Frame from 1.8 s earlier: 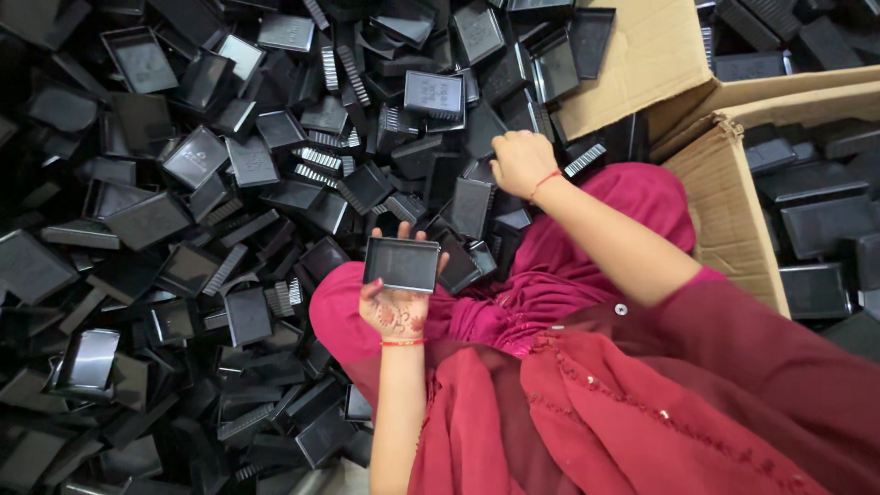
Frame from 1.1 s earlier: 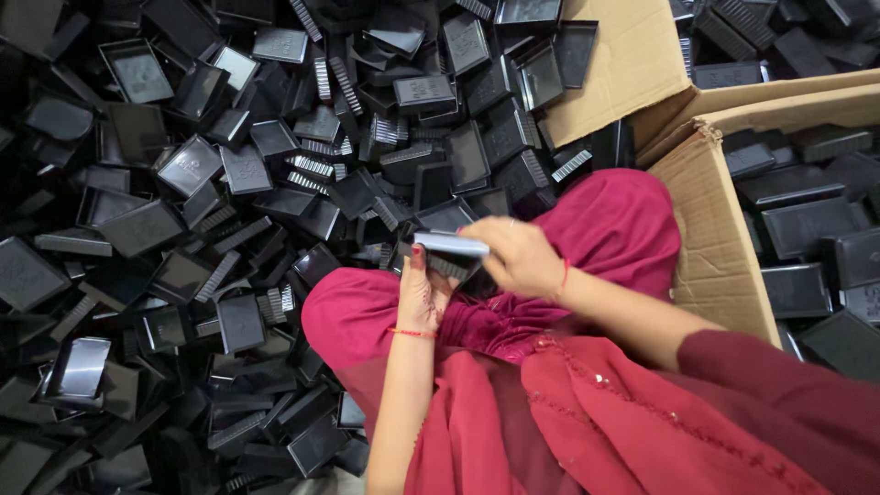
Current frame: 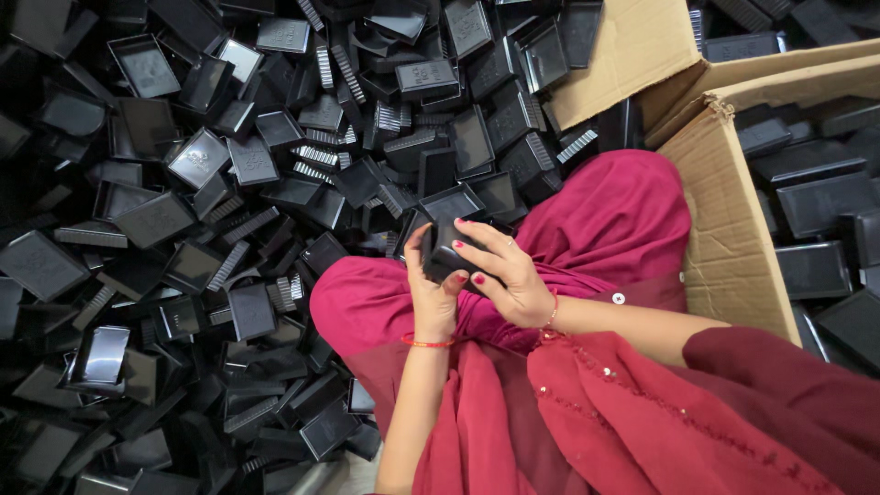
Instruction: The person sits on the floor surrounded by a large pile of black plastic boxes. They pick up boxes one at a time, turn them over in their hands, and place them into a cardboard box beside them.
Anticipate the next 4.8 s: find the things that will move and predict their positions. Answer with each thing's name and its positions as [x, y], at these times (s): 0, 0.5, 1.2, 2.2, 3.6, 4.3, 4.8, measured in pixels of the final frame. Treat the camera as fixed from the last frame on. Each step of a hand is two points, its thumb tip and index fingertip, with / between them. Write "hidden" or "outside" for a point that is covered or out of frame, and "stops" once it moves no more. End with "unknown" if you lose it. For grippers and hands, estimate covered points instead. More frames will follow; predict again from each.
black plastic box half: [437, 256] [439, 259] [442, 307] hidden hidden hidden hidden
black plastic box half: [459, 247] [454, 252] [445, 300] hidden hidden hidden hidden
black plastic box half: [472, 140] [472, 140] [472, 140] [472, 140] [497, 242] [470, 268] [464, 269]
black plastic box half: hidden hidden hidden hidden [473, 282] [484, 262] [477, 257]
left hand: [466, 273]/[429, 228] [458, 280]/[429, 229] [390, 281]/[409, 278] [434, 260]/[429, 257] [441, 255]/[435, 223] [450, 274]/[445, 216] [477, 288]/[446, 223]
right hand: [476, 275]/[457, 246] [476, 277]/[452, 248] [468, 331]/[446, 287] [473, 155]/[479, 111] [494, 297]/[474, 269] [516, 315]/[483, 254] [505, 293]/[477, 263]

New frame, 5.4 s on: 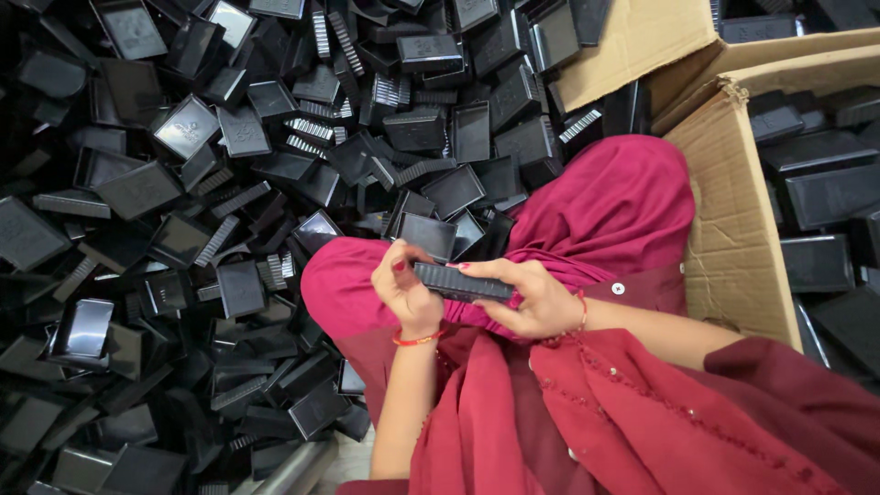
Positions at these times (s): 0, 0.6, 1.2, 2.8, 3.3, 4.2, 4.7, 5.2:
black plastic box half: [554, 36] [554, 36] [554, 36] [418, 194] [428, 213] [453, 216] [455, 228] [444, 225]
black plastic box half: hidden hidden hidden outside [467, 204] [483, 225] [487, 232] [467, 230]
left hand: [400, 256]/[426, 257] [435, 221]/[441, 218] [442, 252]/[447, 247] [386, 216]/[415, 199] [402, 221]/[422, 198] [464, 258]/[449, 192] [478, 272]/[451, 205] [463, 266]/[438, 202]
right hand: [480, 304]/[463, 267] [875, 253]/[877, 230] [560, 80]/[556, 34] [465, 13]/outside [468, 186]/[476, 165] [488, 257]/[464, 209] [489, 265]/[464, 231] [490, 261]/[459, 229]

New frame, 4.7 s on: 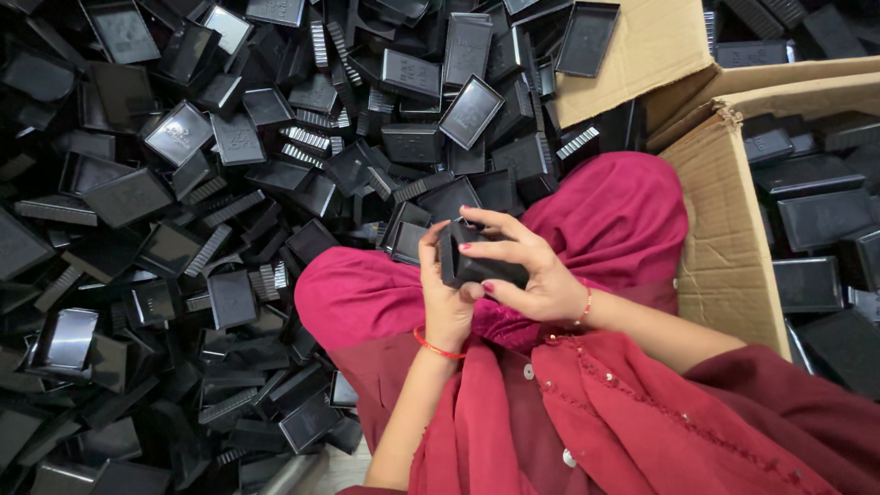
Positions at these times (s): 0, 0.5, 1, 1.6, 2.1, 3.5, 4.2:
black plastic box half: [457, 256] [448, 256] [445, 258] [427, 300] hidden hidden hidden
black plastic box half: [487, 256] [466, 252] [462, 252] [427, 292] hidden hidden hidden
black plastic box half: [470, 113] [470, 113] [470, 113] [470, 113] [470, 113] [422, 250] [408, 249]
left hand: [478, 297]/[450, 225] [462, 291]/[437, 222] [462, 292]/[435, 225] [359, 287]/[388, 275] [417, 245]/[423, 230] [394, 232]/[413, 216] [367, 237]/[391, 215]
right hand: [488, 288]/[463, 254] [489, 283]/[459, 252] [485, 295]/[454, 268] [467, 319]/[445, 276] [696, 183]/[696, 144] [429, 187]/[420, 181] [424, 116]/[431, 106]

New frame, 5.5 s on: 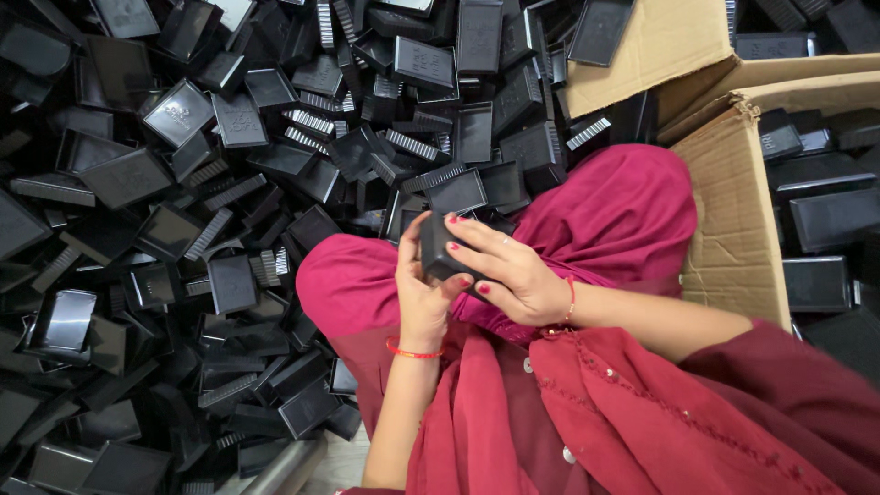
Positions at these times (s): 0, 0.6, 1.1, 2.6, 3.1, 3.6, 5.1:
black plastic box half: [443, 254] [452, 289] hidden hidden hidden hidden hidden
black plastic box half: [458, 247] [454, 281] hidden hidden hidden hidden hidden
black plastic box half: [425, 63] [425, 63] [425, 63] [443, 236] [391, 256] [405, 258] [457, 247]
black plastic box half: hidden hidden hidden [465, 13] [430, 17] [399, 21] [476, 227]
left hand: [467, 278]/[430, 214] [398, 251]/[422, 263] [437, 229]/[433, 217] [432, 211]/[440, 190] [326, 242]/[371, 193] [339, 242]/[392, 200] [436, 247]/[421, 218]
right hand: [479, 292]/[454, 245] [471, 309]/[459, 268] [851, 249]/[865, 223] [451, 206]/[462, 217] unknown

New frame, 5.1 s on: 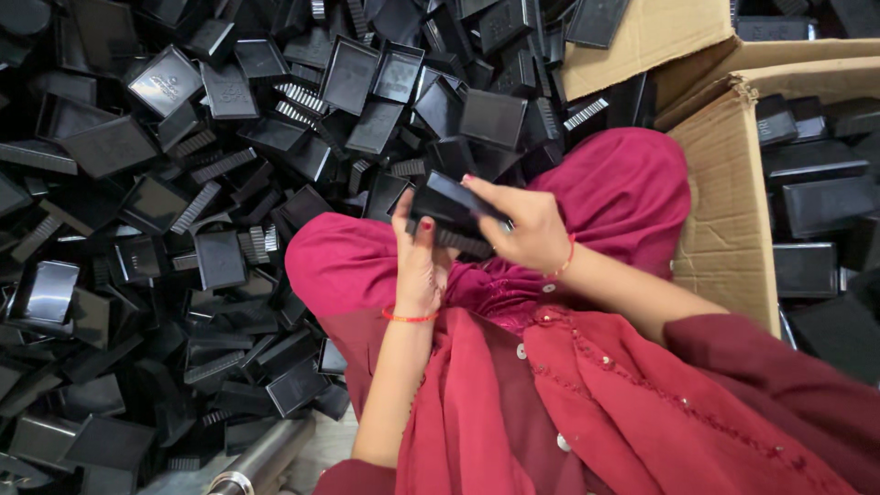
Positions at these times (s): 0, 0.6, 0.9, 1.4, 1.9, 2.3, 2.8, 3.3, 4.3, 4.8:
black plastic box half: [448, 228] [433, 225] [434, 226] [432, 232] [446, 289] hidden hidden hidden hidden hidden
black plastic box half: [465, 201] [457, 211] [458, 217] [455, 227] [448, 280] hidden hidden hidden hidden hidden
black plastic box half: hidden hidden hidden hidden [491, 231] [491, 231] [480, 224] [519, 192] [483, 205] [487, 202]
black plastic box half: hidden hidden hidden hidden [436, 213] [436, 213] [436, 213] [439, 191] [442, 211] [470, 225]
left hand: [425, 223]/[412, 196] [430, 243]/[417, 178] [454, 248]/[425, 179] [450, 254]/[422, 189] [390, 255]/[396, 235] [425, 226]/[427, 196] [394, 235]/[395, 224] [452, 212]/[445, 196] [466, 213]/[432, 183] [475, 227]/[446, 182]
right hand: [479, 219]/[472, 179] [495, 239]/[474, 203] [497, 247]/[475, 214] [488, 255]/[469, 222] [472, 305]/[449, 270] [735, 183]/[733, 141] [482, 265]/[474, 234] [550, 203]/[541, 177] [483, 228]/[479, 181] [504, 222]/[488, 185]

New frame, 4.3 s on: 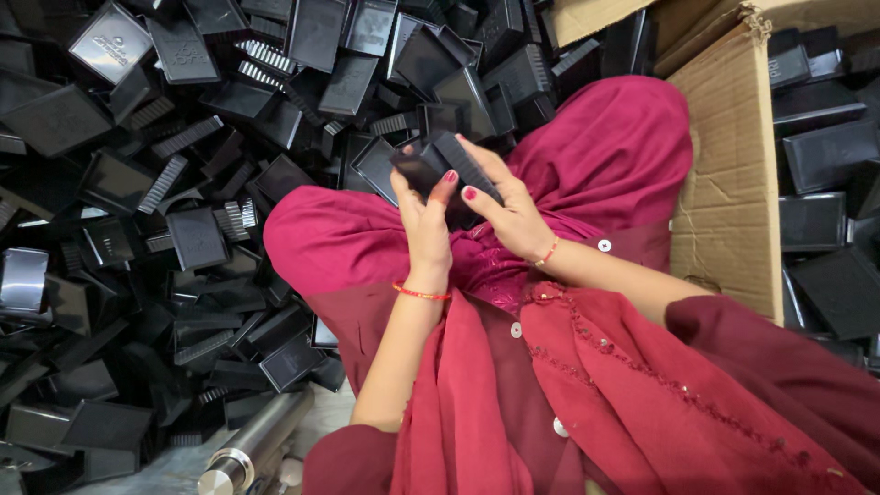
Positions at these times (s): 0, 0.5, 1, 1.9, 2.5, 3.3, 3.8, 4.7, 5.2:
black plastic box half: [465, 168] [468, 165] [433, 216] hidden hidden hidden hidden hidden hidden
black plastic box half: [424, 176] [454, 190] [433, 229] hidden hidden hidden hidden hidden hidden
black plastic box half: [465, 104] [465, 104] [465, 104] [465, 104] [491, 100] [386, 185] [427, 173] [443, 194] [438, 222]
black plastic box half: hidden hidden hidden hidden hidden [429, 69] [437, 132] [450, 184] [439, 207]
left hand: [449, 177]/[412, 146] [458, 192]/[427, 144] [372, 191]/[395, 203] [345, 184]/[357, 176] [428, 179]/[419, 156] [339, 178]/[371, 137] [407, 171]/[391, 133] [436, 190]/[407, 148] [411, 202]/[406, 192]
right hand: [467, 193]/[462, 141] [489, 186]/[470, 145] [462, 242]/[447, 194] [583, 125]/[591, 98] [511, 113]/[518, 75] [462, 120]/[444, 75] [474, 144]/[486, 115] [464, 204]/[441, 163] [470, 226]/[453, 195]

